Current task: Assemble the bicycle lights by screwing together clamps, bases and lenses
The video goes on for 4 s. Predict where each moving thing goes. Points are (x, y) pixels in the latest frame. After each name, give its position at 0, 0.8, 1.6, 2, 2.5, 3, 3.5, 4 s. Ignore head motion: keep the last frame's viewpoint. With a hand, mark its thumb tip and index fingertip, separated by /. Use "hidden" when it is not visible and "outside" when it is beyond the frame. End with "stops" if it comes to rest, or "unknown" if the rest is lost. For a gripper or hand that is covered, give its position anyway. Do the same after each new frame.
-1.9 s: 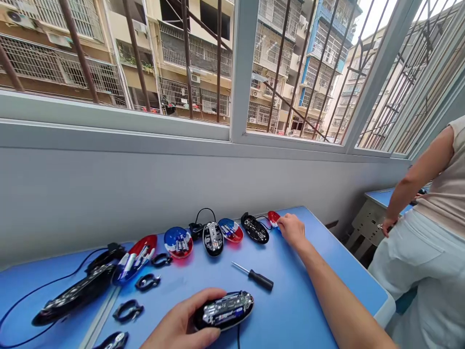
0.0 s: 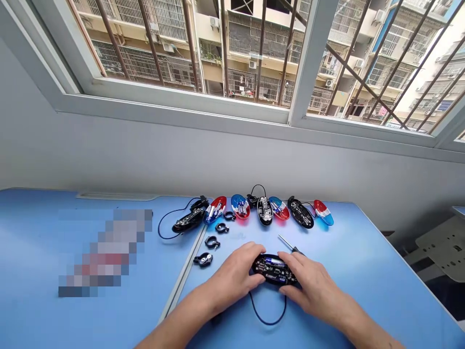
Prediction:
black bicycle light base with batteries and cable: (276, 269) (272, 280) (270, 282) (274, 286) (272, 280) stops
left hand: (259, 279)/(269, 263) (263, 316)/(276, 276) (265, 330)/(276, 246) (271, 329)/(280, 247) (268, 322)/(275, 246) (271, 327)/(280, 248) (275, 324)/(278, 246) (280, 329)/(274, 246)
right hand: (286, 289)/(275, 257) (286, 267)/(278, 251) (284, 267)/(274, 252) (283, 267)/(273, 252) (278, 274)/(271, 253) (285, 264)/(277, 255) (289, 266)/(271, 261) (283, 267)/(271, 262)

